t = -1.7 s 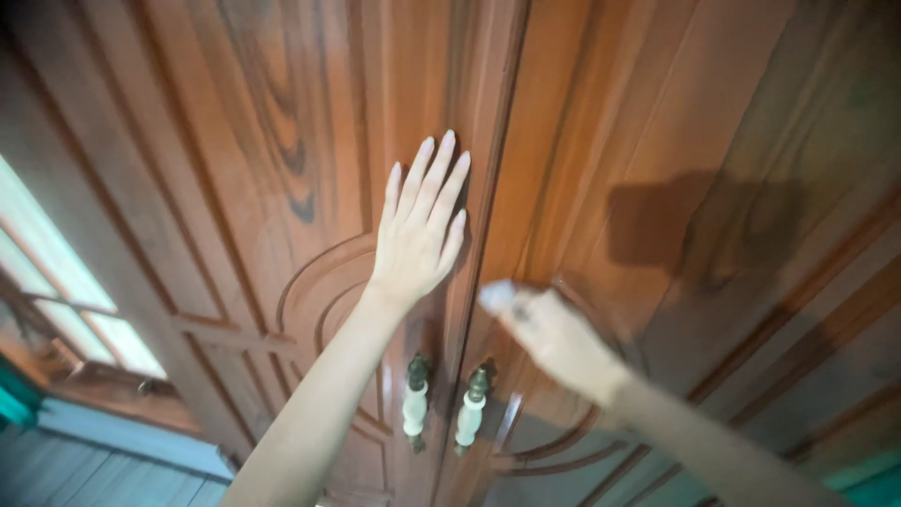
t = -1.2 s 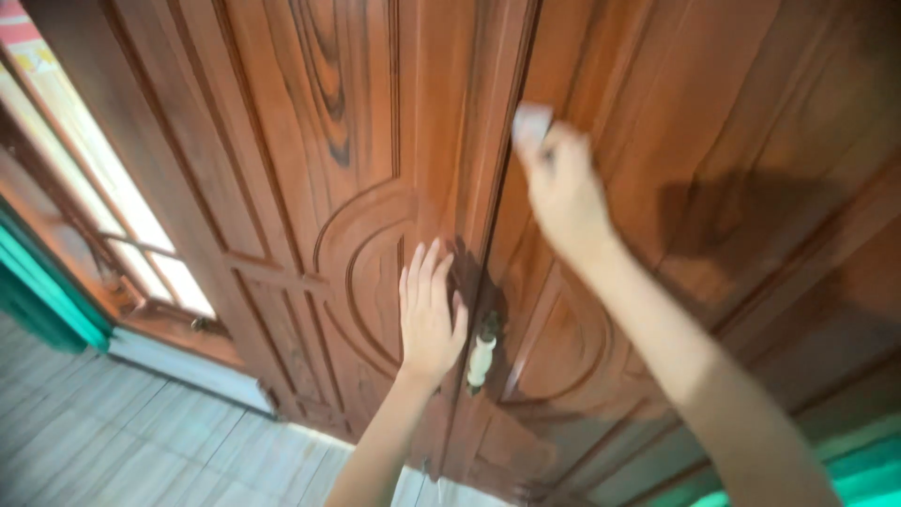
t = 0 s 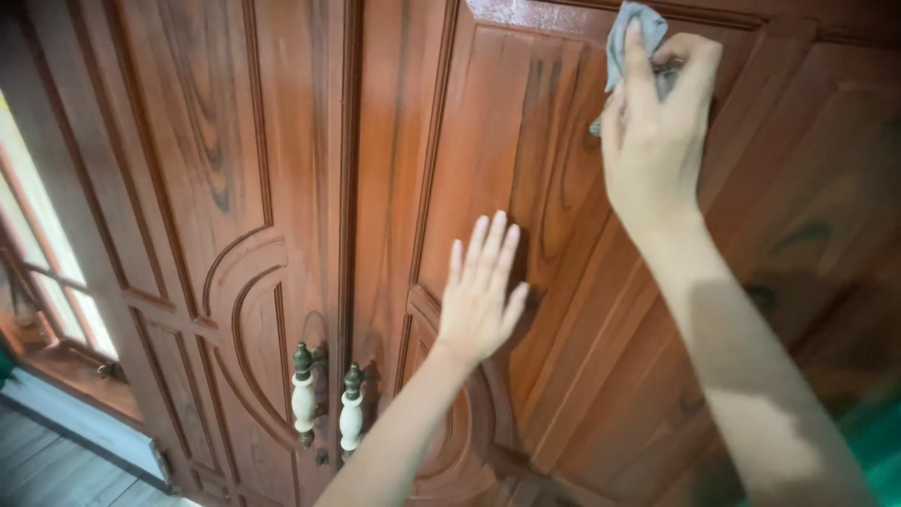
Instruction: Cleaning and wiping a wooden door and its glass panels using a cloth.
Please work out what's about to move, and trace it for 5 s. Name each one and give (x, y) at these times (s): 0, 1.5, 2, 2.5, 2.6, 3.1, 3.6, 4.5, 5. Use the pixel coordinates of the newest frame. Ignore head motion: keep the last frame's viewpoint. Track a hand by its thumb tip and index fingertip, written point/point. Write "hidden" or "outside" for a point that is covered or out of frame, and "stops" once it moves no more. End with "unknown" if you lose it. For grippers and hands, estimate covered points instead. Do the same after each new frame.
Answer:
small gray cloth: (633, 59) (575, 49) (503, 40) (711, 103) (691, 106) (672, 158) (570, 165) (516, 342) (518, 396)
left hand: (524, 286)/(509, 227) (448, 265)/(447, 216) (437, 268)/(443, 223) (443, 276)/(448, 229) (445, 272)/(450, 224) (444, 271)/(441, 222) (439, 257)/(424, 211) (439, 273)/(430, 230) (459, 286)/(434, 237)
right hand: (611, 70)/(631, 46) (580, 68)/(581, 0) (504, 80)/(484, 25) (694, 135)/(693, 89) (676, 137)/(687, 116) (647, 180)/(655, 165) (571, 195)/(560, 156) (512, 360)/(504, 344) (529, 400)/(519, 384)

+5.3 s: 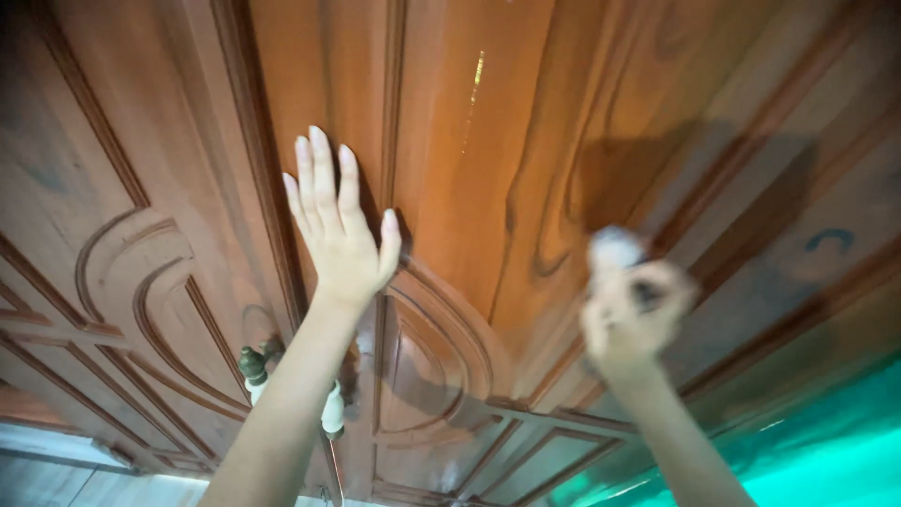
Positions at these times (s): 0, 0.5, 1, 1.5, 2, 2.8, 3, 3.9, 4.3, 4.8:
small gray cloth: (619, 258) (575, 282) (493, 353) outside outside outside (797, 68) outside (855, 37) outside
left hand: (390, 208)/(341, 150) (398, 197)/(329, 147) (391, 185)/(333, 130) (445, 153)/(459, 61) (487, 163)/(489, 58) (510, 181)/(521, 72) (513, 183)/(530, 69) (545, 171)/(567, 99) (551, 161)/(572, 101) (550, 180)/(606, 69)
right hand: (621, 290)/(624, 267) (580, 300)/(572, 281) (513, 381)/(486, 365) outside outside outside (687, 168)/(808, 40) (703, 76)/outside (778, 126)/(832, 79) unknown

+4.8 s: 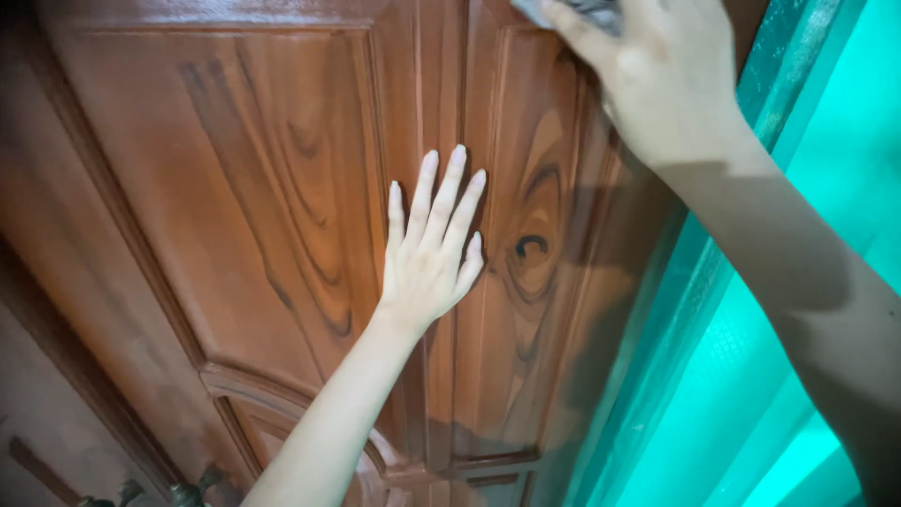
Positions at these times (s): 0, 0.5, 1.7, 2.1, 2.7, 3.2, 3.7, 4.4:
small gray cloth: (570, 11) (618, 153) (558, 244) (663, 62) (534, 371) (517, 321) (522, 439) (495, 484)
left hand: (473, 235)/(476, 172) (489, 244)/(486, 178) (503, 251)/(503, 190) (496, 256)/(492, 194) (423, 318)/(413, 269) (404, 341)/(392, 292) (439, 396)/(429, 362) (496, 479)/(492, 447)
right hand: (622, 47)/(563, 9) (601, 212)/(615, 148) (562, 271)/(559, 236) (661, 103)/(648, 59) (542, 386)/(531, 385) (520, 346)/(510, 333) (542, 440)/(528, 415) outside/(522, 500)

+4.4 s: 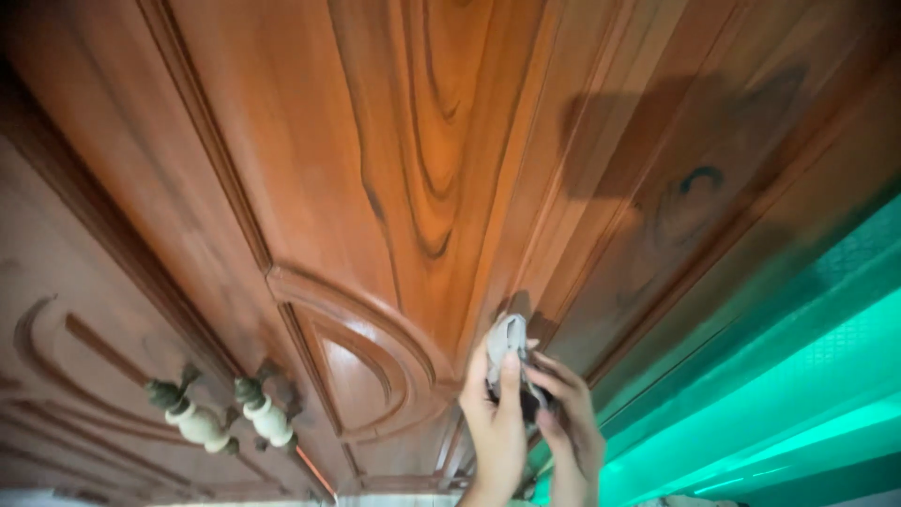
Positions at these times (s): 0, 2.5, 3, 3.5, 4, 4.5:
small gray cloth: (510, 359) outside outside (525, 2) (498, 145) (482, 244)
left hand: (512, 356)/(509, 325) outside outside outside (499, 157)/(509, 126) (482, 260)/(487, 231)

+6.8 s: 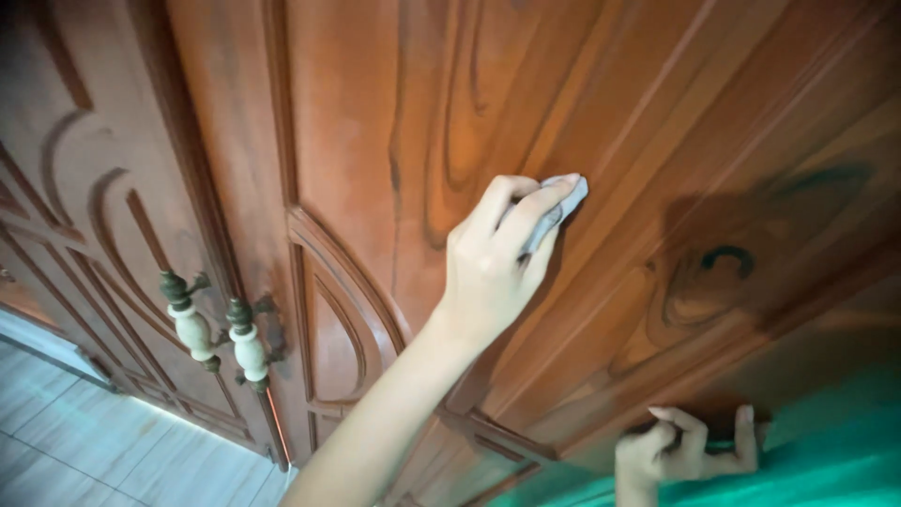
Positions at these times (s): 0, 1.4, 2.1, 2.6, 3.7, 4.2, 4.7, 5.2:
small gray cloth: (558, 208) (490, 384) (528, 356) (530, 352) (494, 317) (495, 324) (500, 314) (520, 279)
left hand: (553, 223)/(563, 189) (498, 401)/(495, 378) (532, 375)/(535, 346) (535, 369)/(538, 340) (511, 317)/(491, 313) (510, 317)/(485, 321) (514, 315)/(490, 310) (526, 281)/(510, 276)

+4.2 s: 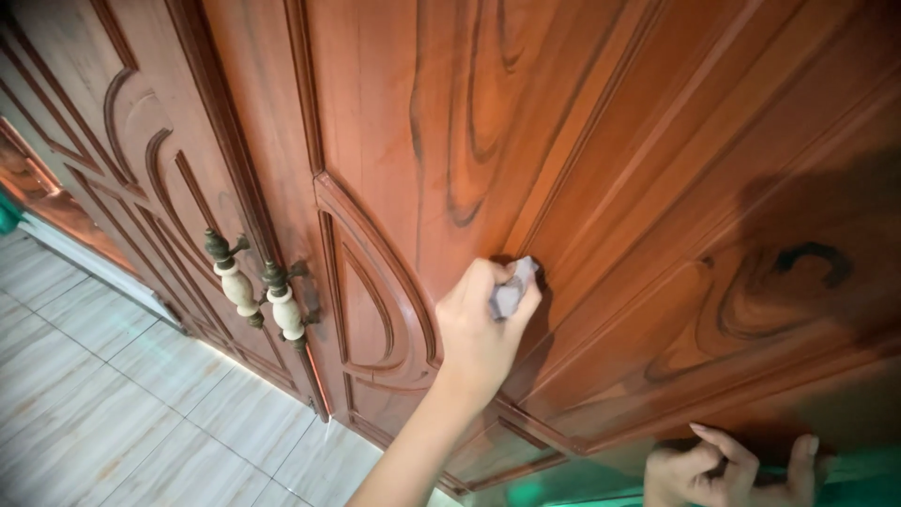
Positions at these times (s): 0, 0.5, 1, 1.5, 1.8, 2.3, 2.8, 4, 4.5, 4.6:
small gray cloth: (514, 287) (519, 277) (540, 239) (549, 235) (551, 253) (596, 169) (481, 342) (669, 314) (713, 303) (718, 338)
left hand: (531, 280)/(503, 284) (535, 279)/(508, 272) (548, 242)/(528, 235) (556, 240)/(538, 230) (560, 257)/(544, 242) (598, 179)/(588, 152) (496, 347)/(480, 337) (661, 318)/(683, 288) (704, 302)/(732, 276) (706, 331)/(737, 309)
right hand: (724, 446)/(706, 438) (730, 442)/(711, 438) (727, 437)/(708, 434) (728, 436)/(709, 436) (731, 441)/(711, 445) (720, 447)/(705, 441) (708, 437)/(691, 432) (714, 448)/(688, 438) (710, 444)/(682, 441) (705, 442)/(678, 438)

